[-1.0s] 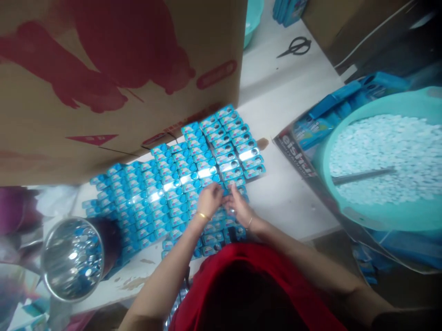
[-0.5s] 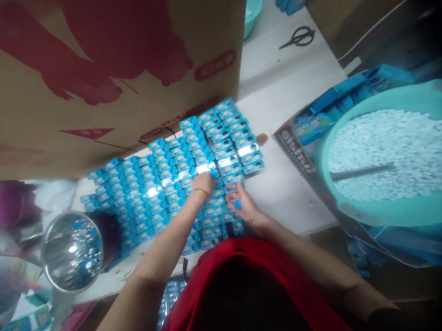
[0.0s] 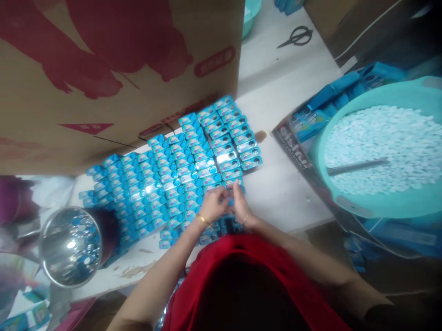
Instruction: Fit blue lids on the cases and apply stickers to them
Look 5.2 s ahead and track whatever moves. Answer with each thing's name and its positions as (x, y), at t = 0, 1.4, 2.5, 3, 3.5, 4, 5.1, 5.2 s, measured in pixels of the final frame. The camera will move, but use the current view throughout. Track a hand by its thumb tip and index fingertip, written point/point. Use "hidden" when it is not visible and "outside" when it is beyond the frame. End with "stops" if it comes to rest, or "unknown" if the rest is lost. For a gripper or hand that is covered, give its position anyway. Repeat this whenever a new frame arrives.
handful of blue lids: hidden hidden (58, 267) (58, 296) (165, 262) (261, 231) (246, 226) (246, 226)
left hand: (225, 197)/(226, 198) (99, 256)/(76, 253) (63, 275)/(61, 266) (32, 330)/(45, 317) (196, 243)/(193, 238) (219, 196)/(213, 196) (213, 205)/(216, 205) (212, 204)/(215, 205)
right hand: (237, 183)/(228, 187) (55, 270)/(63, 255) unknown

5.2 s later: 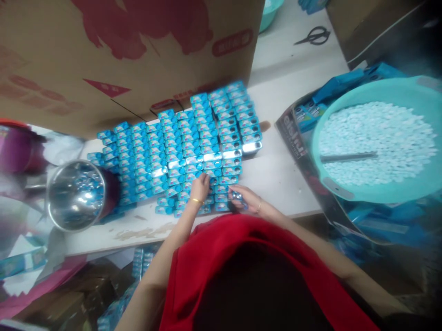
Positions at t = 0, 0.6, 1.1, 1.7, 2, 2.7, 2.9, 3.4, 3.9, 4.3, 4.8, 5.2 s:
handful of blue lids: (236, 196) (237, 200) (234, 202) (235, 205) (233, 208) (234, 226) (233, 229) (225, 230) (232, 230) (237, 224) (243, 216) (242, 216)
left hand: (209, 176)/(211, 179) (215, 181)/(208, 182) (226, 196)/(224, 196) (210, 190)/(207, 190) (210, 189)/(204, 190) (209, 200)/(204, 203) (212, 200)/(203, 198) (223, 231)/(221, 230) (206, 209)/(203, 208) (208, 208)/(204, 209) (229, 220)/(227, 218) (238, 220)/(231, 220)
right hand: (230, 187)/(231, 192) (228, 190)/(230, 196) (228, 195)/(227, 195) (231, 189)/(227, 199) (229, 189)/(227, 203) (226, 216)/(227, 219) (226, 217)/(228, 221) (218, 217)/(224, 220) (223, 216)/(224, 218) (229, 219)/(221, 209) (242, 202)/(239, 200) (246, 199)/(243, 203)

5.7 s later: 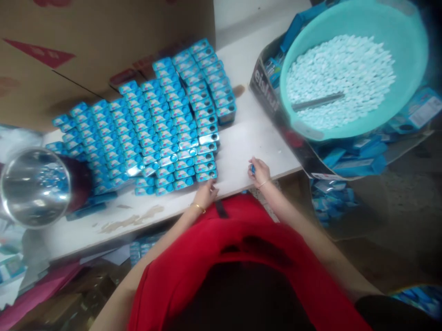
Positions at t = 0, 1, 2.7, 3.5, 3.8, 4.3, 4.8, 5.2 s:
handful of blue lids: (252, 169) hidden (261, 241) (244, 196) (234, 178) (228, 174) (232, 168) (221, 166)
left hand: (219, 189)/(219, 184) (246, 207)/(247, 205) (247, 224)/(247, 225) (210, 175)/(205, 179) (215, 174)/(211, 177) (208, 169)/(208, 168) (211, 164)/(207, 167) (219, 165)/(218, 163)

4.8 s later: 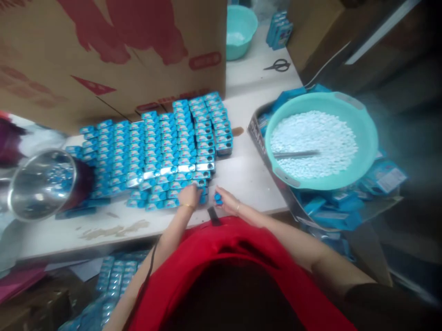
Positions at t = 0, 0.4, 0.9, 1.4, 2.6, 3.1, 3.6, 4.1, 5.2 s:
handful of blue lids: (218, 199) (209, 194) (216, 192) hidden hidden hidden hidden hidden hidden
left hand: (202, 190)/(198, 193) (208, 193)/(207, 191) (199, 181)/(195, 185) (208, 187)/(209, 186) (206, 164)/(204, 166) (210, 164)/(201, 166) unknown
right hand: (213, 185)/(216, 195) (206, 180)/(206, 187) (214, 178)/(210, 187) unknown

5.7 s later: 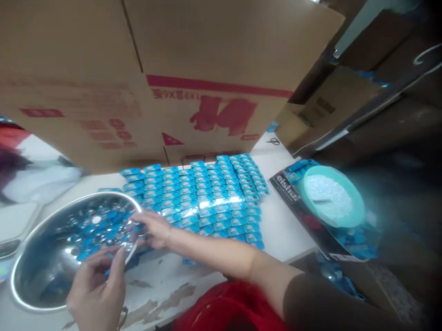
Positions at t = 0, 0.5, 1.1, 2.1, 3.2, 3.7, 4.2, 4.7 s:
handful of blue lids: (138, 230) (281, 233) (280, 212) (281, 204) (281, 197) (277, 193) (277, 192) (276, 190)
left hand: (124, 255)/(113, 267) (256, 218)/(253, 218) (261, 203)/(255, 204) (259, 197)/(253, 198) (258, 191)/(251, 191) (272, 191)/(270, 192) (255, 185)/(252, 185) (268, 187)/(265, 188)
right hand: (122, 220)/(123, 222) (278, 224)/(271, 224) (279, 205)/(277, 212) (281, 195)/(274, 198) (281, 189)/(276, 195) (277, 184)/(270, 190) (277, 183)/(273, 190) (277, 179)/(271, 186)

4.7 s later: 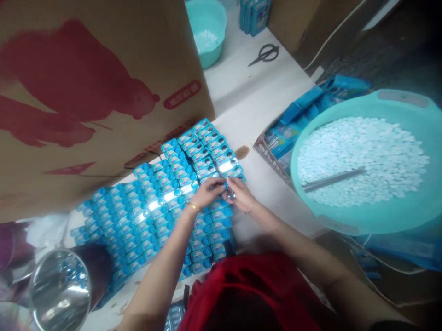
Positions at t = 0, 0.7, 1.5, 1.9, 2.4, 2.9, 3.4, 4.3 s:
handful of blue lids: (230, 194) (228, 191) (223, 180) (223, 179) (223, 179) (219, 173) (219, 172) (212, 172)
left hand: (224, 185)/(223, 183) (213, 169)/(205, 170) (208, 161)/(206, 164) (205, 161)/(198, 146) (209, 160)/(199, 146) (204, 152)/(201, 154) (210, 156)/(209, 156) (199, 149)/(192, 149)
right hand: (226, 178)/(228, 182) (225, 174)/(221, 183) (221, 162)/(220, 171) (213, 166)/(216, 171) (219, 159)/(217, 171) (216, 155)/(210, 167) (215, 154)/(206, 170) (207, 159)/(205, 164)

